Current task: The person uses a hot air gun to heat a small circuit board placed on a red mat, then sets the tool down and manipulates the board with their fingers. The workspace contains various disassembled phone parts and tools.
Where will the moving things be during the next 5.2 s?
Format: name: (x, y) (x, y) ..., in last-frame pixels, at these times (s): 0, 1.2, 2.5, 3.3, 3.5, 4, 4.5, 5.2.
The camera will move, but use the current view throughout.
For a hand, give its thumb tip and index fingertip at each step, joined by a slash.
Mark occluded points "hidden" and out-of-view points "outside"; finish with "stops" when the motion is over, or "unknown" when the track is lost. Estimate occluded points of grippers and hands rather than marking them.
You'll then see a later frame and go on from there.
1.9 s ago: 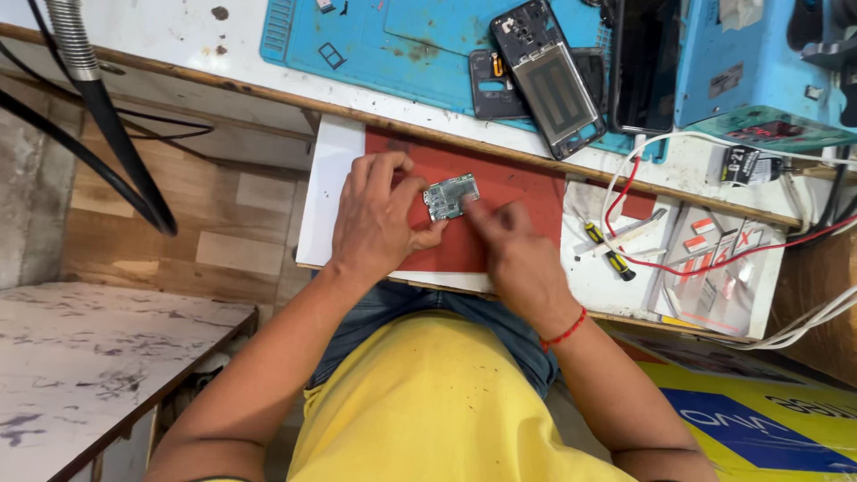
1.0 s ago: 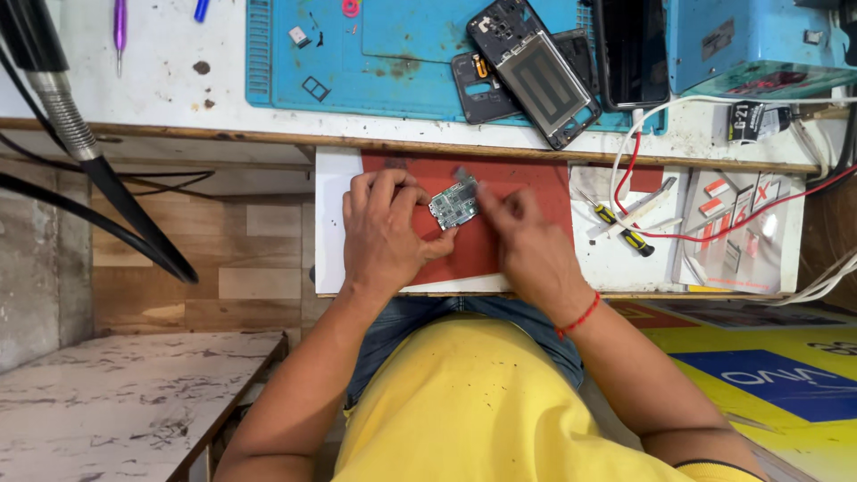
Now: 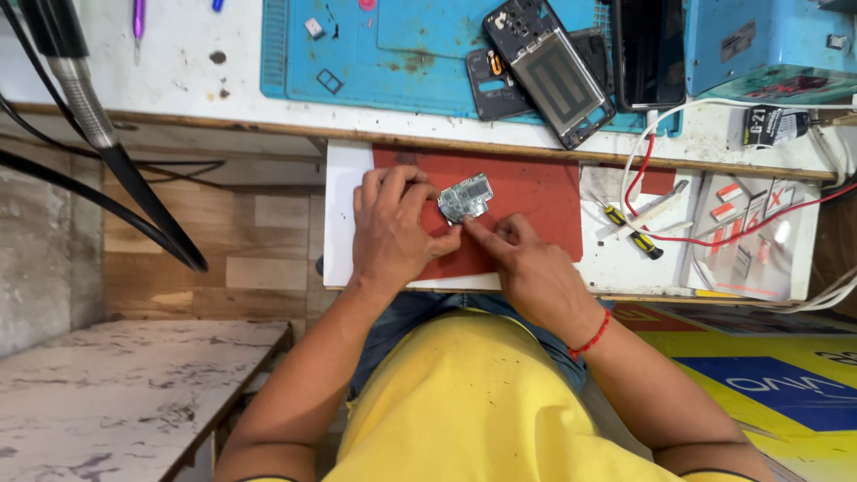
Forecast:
purple and teal toothbrush: (459, 217) (462, 222) (482, 208) (485, 187) (478, 203) (485, 177) (478, 183) (480, 208)
right hand: (512, 256)/(472, 217) (510, 259)/(473, 218) (520, 248)/(488, 210) (517, 236)/(495, 198) (510, 240)/(480, 205) (523, 230)/(497, 190) (521, 234)/(491, 194) (520, 243)/(484, 207)

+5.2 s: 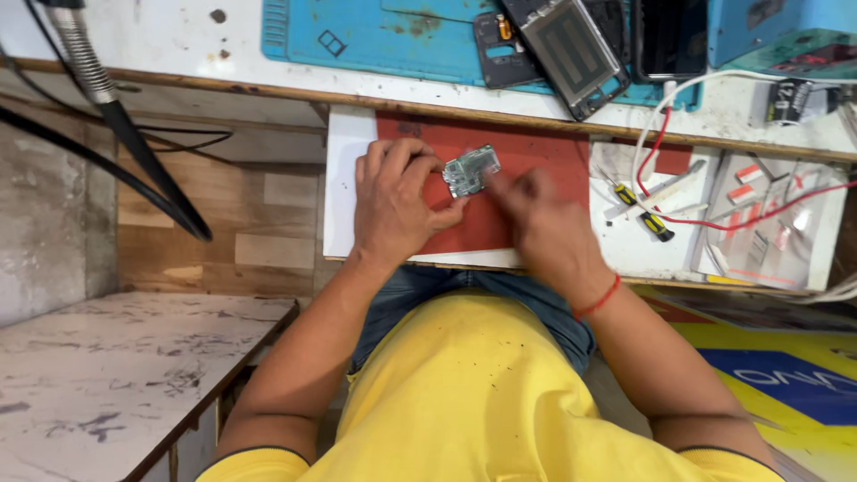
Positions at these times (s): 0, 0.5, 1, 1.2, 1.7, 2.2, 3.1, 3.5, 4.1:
small green circuit board: (471, 171) (474, 172) (472, 176) (470, 178) (475, 186) (455, 184) stops
purple and teal toothbrush: (485, 177) (466, 189) (489, 180) (490, 193) (494, 164) (570, 177) (587, 191) stops
black hot air gun with hose: (70, 16) (70, 16) (70, 16) (70, 16) (70, 16) (70, 16) (402, 303) (388, 316) (338, 261)
left hand: (459, 207)/(441, 174) (460, 207)/(441, 173) (459, 201)/(440, 171) (457, 204)/(440, 172) (465, 210)/(447, 177) (108, 36)/(12, 1) (367, 295)/(347, 256) (426, 304)/(372, 225) (387, 221)/(393, 188)
right hand: (526, 214)/(490, 176) (517, 227)/(477, 191) (532, 226)/(497, 181) (536, 235)/(499, 184) (542, 207)/(509, 167) (566, 221)/(573, 196) (453, 300)/(460, 231) (417, 297)/(431, 243) (489, 191)/(480, 152)

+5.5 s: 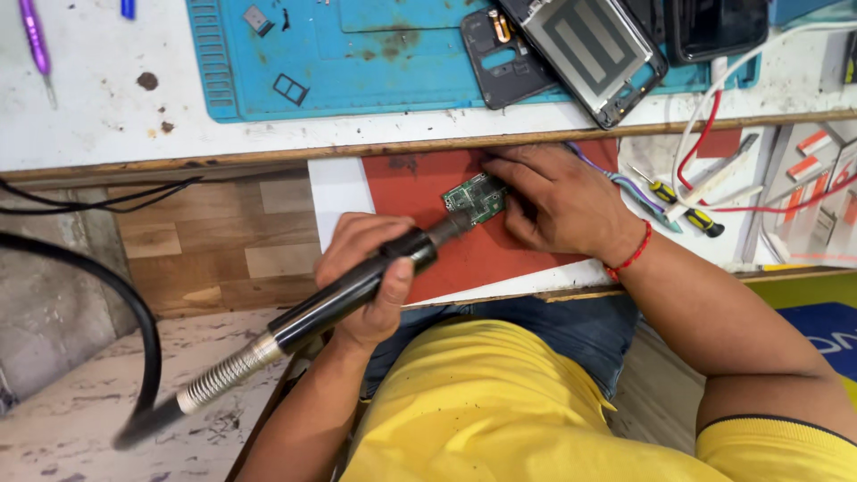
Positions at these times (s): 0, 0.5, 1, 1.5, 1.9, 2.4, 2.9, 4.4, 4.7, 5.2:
black hot air gun with hose: (368, 277) (343, 315) (372, 330) (364, 315) (374, 331) (353, 340) (358, 323) (361, 288) (376, 331) (363, 328)
left hand: (412, 259)/(408, 225) (401, 268)/(391, 231) (423, 286)/(414, 256) (408, 277)/(399, 248) (417, 297)/(406, 260) (402, 295)/(389, 258) (405, 282)/(393, 252) (397, 259)/(385, 224) (425, 290)/(411, 252) (412, 277)/(393, 242)
right hand: (501, 195)/(476, 152) (496, 210)/(468, 176) (493, 227)/(459, 193) (502, 225)/(476, 185) (504, 228)/(479, 189) (496, 224)/(472, 187) stops

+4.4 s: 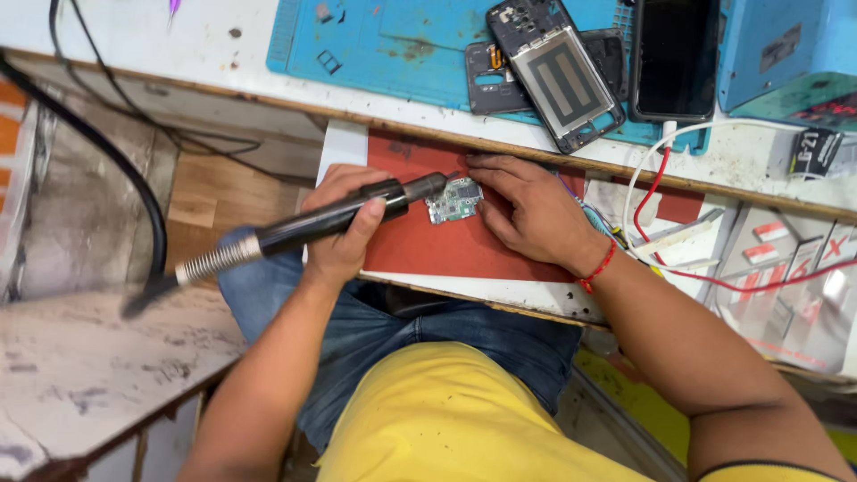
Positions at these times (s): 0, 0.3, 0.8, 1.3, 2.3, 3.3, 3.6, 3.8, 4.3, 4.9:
black hot air gun with hose: (345, 214) (354, 235) (341, 232) (339, 242) (349, 256) (337, 237) (342, 246) (338, 242) (338, 248) (355, 252)
left hand: (382, 202)/(382, 179) (397, 232)/(395, 201) (388, 214)/(382, 187) (384, 224)/(379, 201) (396, 246)/(390, 216) (381, 215)/(374, 193) (392, 240)/(387, 210) (385, 237)/(381, 210) (383, 230)/(375, 204) (402, 249)/(395, 212)

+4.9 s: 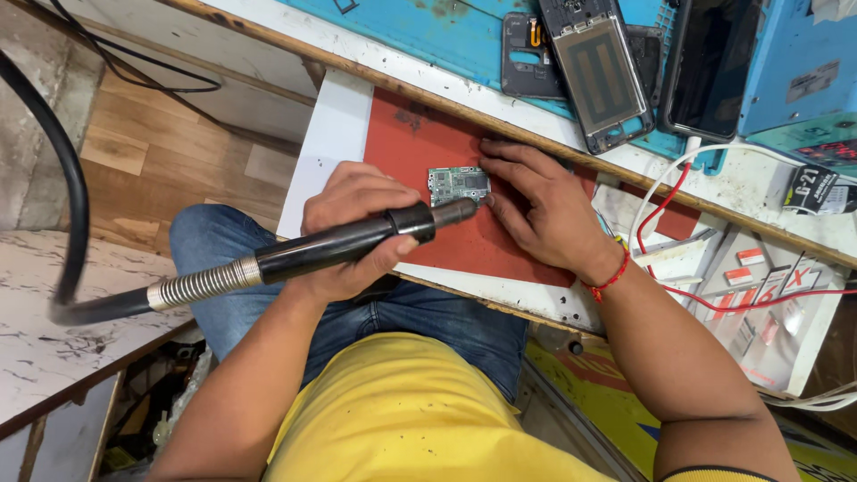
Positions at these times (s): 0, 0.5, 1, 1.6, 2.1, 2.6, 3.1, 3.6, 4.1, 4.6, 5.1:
black hot air gun with hose: (359, 240) (322, 224) (339, 227) (343, 219) (349, 235) (344, 236) (323, 237) (338, 232) (327, 229) (338, 236) (348, 241)
left hand: (414, 241)/(409, 199) (374, 202)/(367, 178) (394, 220)/(392, 192) (393, 207)/(383, 178) (408, 236)/(404, 202) (398, 230)/(391, 196) (378, 228)/(372, 192) (388, 220)/(378, 190) (385, 216)/(377, 188) (393, 236)/(389, 201) (398, 243)/(394, 209)
right hand: (478, 190)/(469, 150) (486, 191)/(480, 153) (483, 191)/(475, 151) (477, 205)/(469, 165) (482, 213)/(471, 168) (487, 204)/(474, 164) (492, 209)/(482, 166) (485, 223)/(470, 166) stops

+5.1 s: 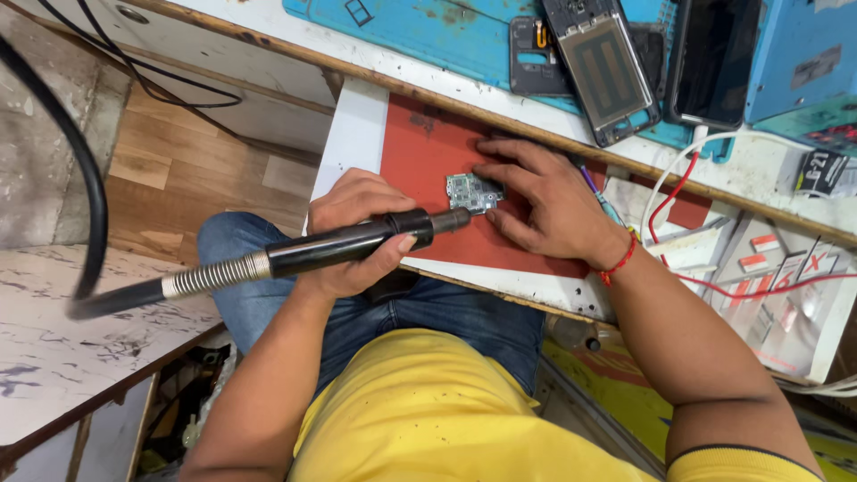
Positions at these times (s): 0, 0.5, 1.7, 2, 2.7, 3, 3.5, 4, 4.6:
black hot air gun with hose: (364, 240) (360, 233) (352, 220) (355, 225) (358, 227) (365, 233) (365, 228) (353, 223) (354, 222)
left hand: (411, 240)/(406, 209) (411, 227)/(401, 195) (399, 204)/(385, 170) (408, 225)/(402, 194) (412, 224)/(400, 188) (416, 238)/(408, 198) (415, 224)/(403, 191) (405, 208)/(391, 180) (411, 222)/(401, 186)
right hand: (496, 217)/(475, 166) (482, 213)/(464, 154) (489, 199)/(479, 159) (477, 195)/(469, 152) (483, 193)/(475, 153) (491, 196)/(483, 158) (485, 190)/(475, 150) (484, 186)/(476, 145) (482, 192)/(470, 147)

